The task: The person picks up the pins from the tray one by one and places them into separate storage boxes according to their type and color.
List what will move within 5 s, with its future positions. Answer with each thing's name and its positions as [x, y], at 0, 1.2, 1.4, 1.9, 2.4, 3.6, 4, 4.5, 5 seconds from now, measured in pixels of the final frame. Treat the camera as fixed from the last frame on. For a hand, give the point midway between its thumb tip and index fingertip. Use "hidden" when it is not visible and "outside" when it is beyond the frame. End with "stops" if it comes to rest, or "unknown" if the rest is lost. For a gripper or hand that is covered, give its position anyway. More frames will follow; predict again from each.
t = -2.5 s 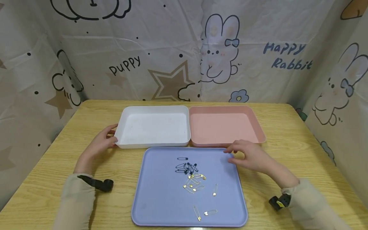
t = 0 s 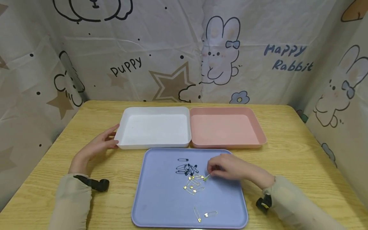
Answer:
gold safety pin: [207, 177] [193, 146] [192, 143] [185, 138] [179, 135] [172, 132] stops
right hand: [209, 173] [196, 145] [194, 142] [189, 136] [182, 133] [175, 131] [176, 131] [178, 132] [187, 133]

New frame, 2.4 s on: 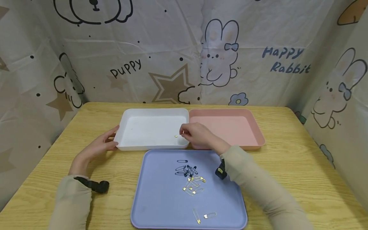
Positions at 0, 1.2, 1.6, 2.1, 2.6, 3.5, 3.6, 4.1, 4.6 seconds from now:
gold safety pin: [178, 136] [171, 134] stops
right hand: [181, 134] [174, 132] [175, 133] [178, 133] [187, 135] [196, 153] [197, 156] [201, 171] [202, 176]

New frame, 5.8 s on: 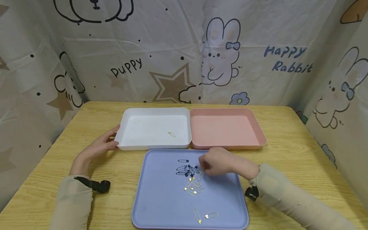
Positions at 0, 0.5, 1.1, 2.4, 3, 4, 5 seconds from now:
gold safety pin: [195, 183] [195, 183] [195, 183] [195, 183] [195, 183] [196, 184] [190, 160]
gold safety pin: [201, 174] [198, 167] [196, 162] [198, 166] hidden hidden hidden
right hand: [205, 169] [201, 163] [197, 158] [199, 163] [203, 166] [200, 181] [194, 157]

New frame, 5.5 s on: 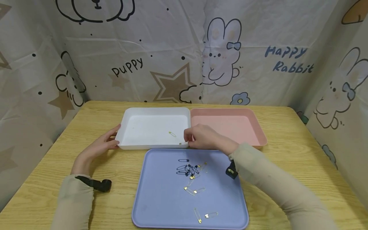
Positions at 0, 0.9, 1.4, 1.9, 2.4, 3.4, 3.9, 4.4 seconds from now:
gold safety pin: [183, 144] [175, 135] stops
right hand: [188, 142] [180, 134] [179, 134] [184, 138] [197, 150] [206, 168] [209, 165] [211, 162]

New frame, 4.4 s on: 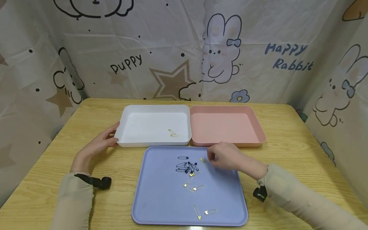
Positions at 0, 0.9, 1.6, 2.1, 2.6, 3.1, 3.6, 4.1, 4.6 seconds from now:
gold safety pin: [207, 160] [196, 145] [183, 134] [176, 130] [172, 130] stops
right hand: [211, 160] [199, 143] [187, 133] [180, 130] [174, 129] [173, 130] [174, 130] [178, 132] [185, 138]

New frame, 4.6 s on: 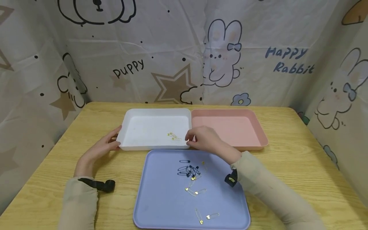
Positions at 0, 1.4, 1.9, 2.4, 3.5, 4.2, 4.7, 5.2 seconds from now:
gold safety pin: [204, 165] [204, 164] [203, 165] [199, 158] [178, 137] [174, 132] stops
right hand: [187, 141] [205, 166] [204, 166] [201, 157] [180, 136] [177, 131] stops

